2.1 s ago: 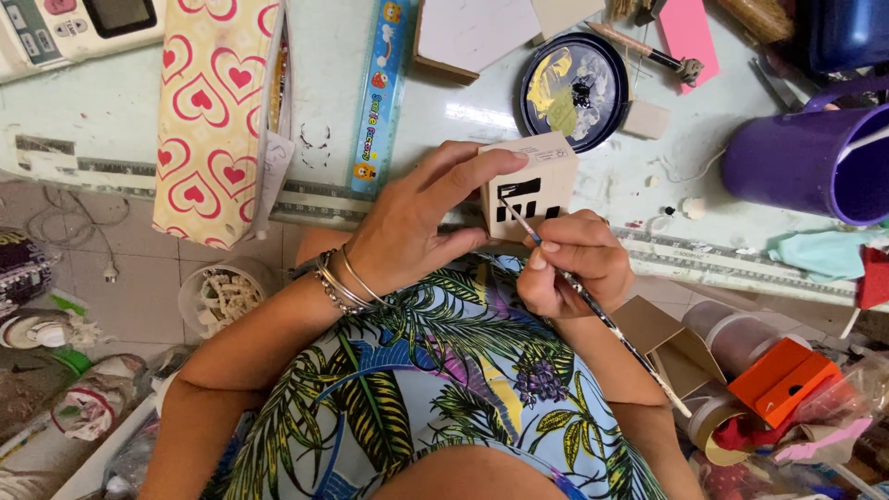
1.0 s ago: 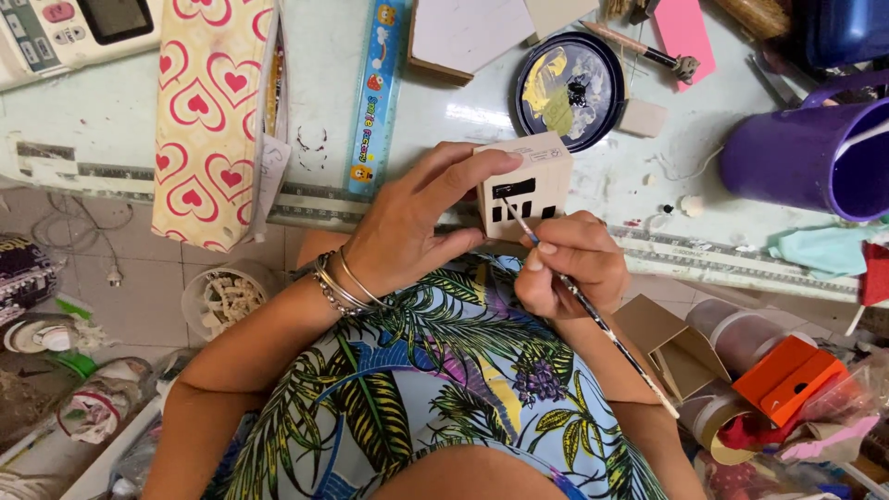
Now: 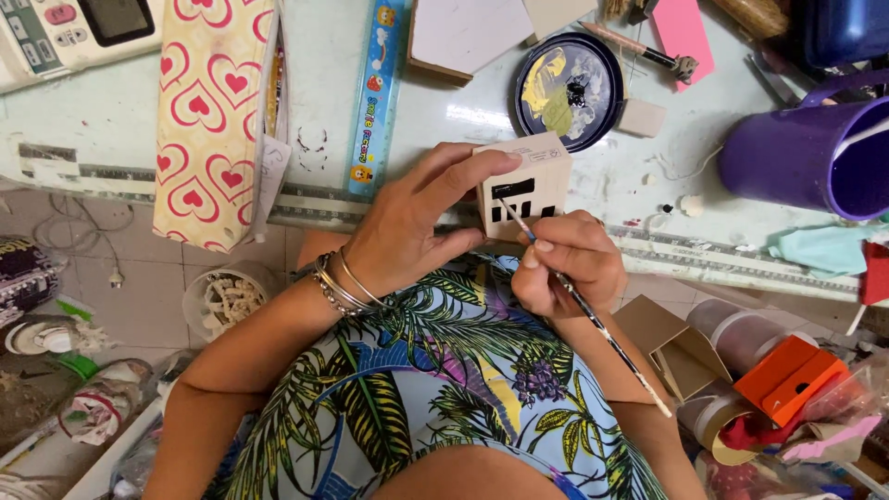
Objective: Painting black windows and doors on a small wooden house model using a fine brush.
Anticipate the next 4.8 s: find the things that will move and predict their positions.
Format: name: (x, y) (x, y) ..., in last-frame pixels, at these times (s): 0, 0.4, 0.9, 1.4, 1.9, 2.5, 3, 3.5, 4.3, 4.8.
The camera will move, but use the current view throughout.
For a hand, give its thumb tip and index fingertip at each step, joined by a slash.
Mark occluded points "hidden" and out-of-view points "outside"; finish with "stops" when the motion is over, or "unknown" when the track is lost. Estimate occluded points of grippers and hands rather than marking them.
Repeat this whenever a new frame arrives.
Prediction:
small wooden house model: (525, 192) (526, 191) (525, 187) (522, 180) stops
fine paintbrush with paint-flecked handle: (582, 304) (583, 307) (596, 309) (678, 200) (672, 190) (686, 238) (603, 300) (586, 299) stops
left hand: (475, 232)/(507, 160) (476, 232)/(507, 161) (481, 231)/(504, 159) (489, 234)/(498, 158) stops
right hand: (530, 251)/(536, 249) (531, 252)/(540, 254) (552, 260)/(571, 267) (634, 146)/(636, 151) (627, 133)/(626, 137) (668, 183)/(676, 175) (545, 252)/(549, 255) (520, 244)/(529, 243) stops

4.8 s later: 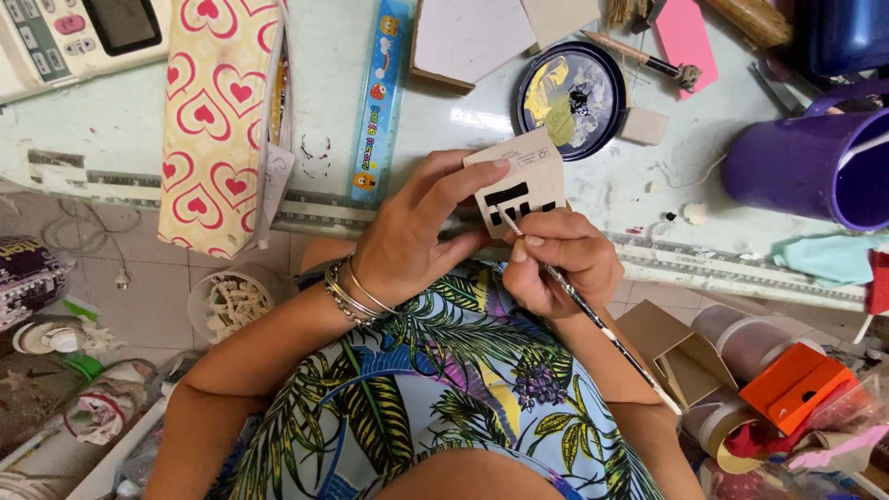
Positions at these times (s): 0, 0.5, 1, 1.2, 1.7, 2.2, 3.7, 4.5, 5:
right hand: (518, 245)/(528, 248) (525, 242)/(545, 246) (531, 240)/(555, 246) (529, 250)/(543, 249) (525, 239)/(532, 249) (539, 236)/(557, 246) (517, 243)/(528, 252) (515, 241)/(529, 261) (512, 233)/(516, 252)

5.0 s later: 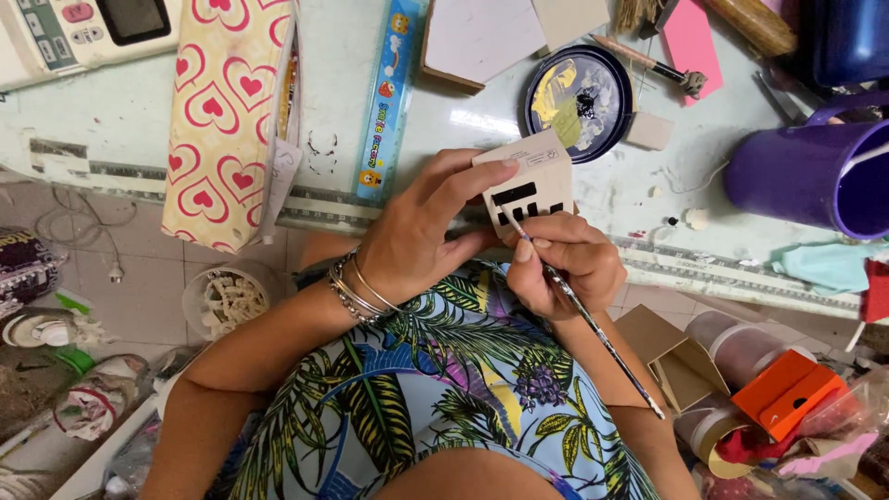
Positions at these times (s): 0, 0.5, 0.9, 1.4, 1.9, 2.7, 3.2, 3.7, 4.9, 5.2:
fine paintbrush with paint-flecked handle: (578, 304) (578, 307) (577, 304) (578, 306) (579, 308) (593, 308) (593, 314) (574, 317) (584, 315) (582, 319)
right hand: (520, 233)/(522, 251) (521, 232)/(524, 253) (522, 239)/(543, 253) (522, 237)/(533, 254) (527, 243)/(552, 253) (551, 241)/(582, 257) (547, 241)/(578, 257) (526, 245)/(548, 259) (535, 232)/(540, 250) (536, 244)/(546, 261)

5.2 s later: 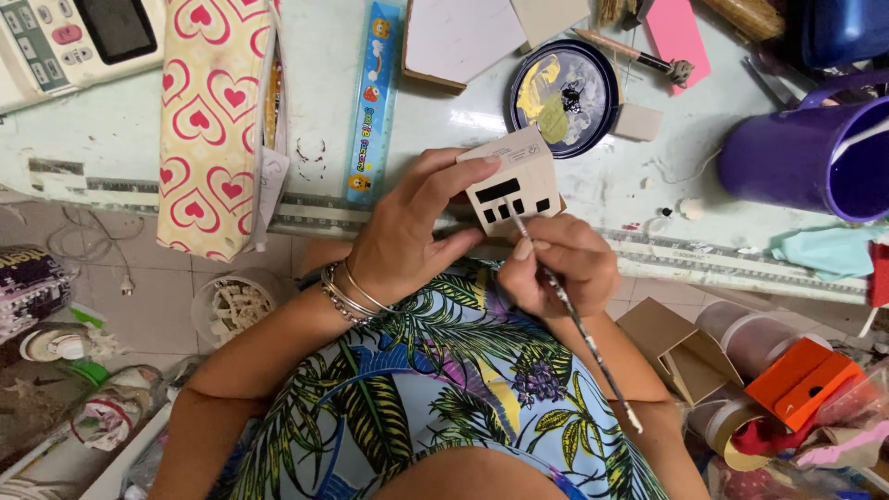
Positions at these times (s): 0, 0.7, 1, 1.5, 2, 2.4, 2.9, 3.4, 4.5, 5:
fine paintbrush with paint-flecked handle: (571, 312) (597, 315) (595, 312) (643, 259) (679, 189) (672, 245) (652, 296) (645, 296) stops
right hand: (522, 240)/(534, 257) (554, 264)/(579, 273) (544, 258)/(568, 265) (621, 214)/(614, 234) (612, 135)/(613, 143) (629, 192)/(643, 191) (555, 240)/(585, 245) (549, 237)/(569, 241) (547, 236)/(574, 240) (547, 235)/(576, 239)

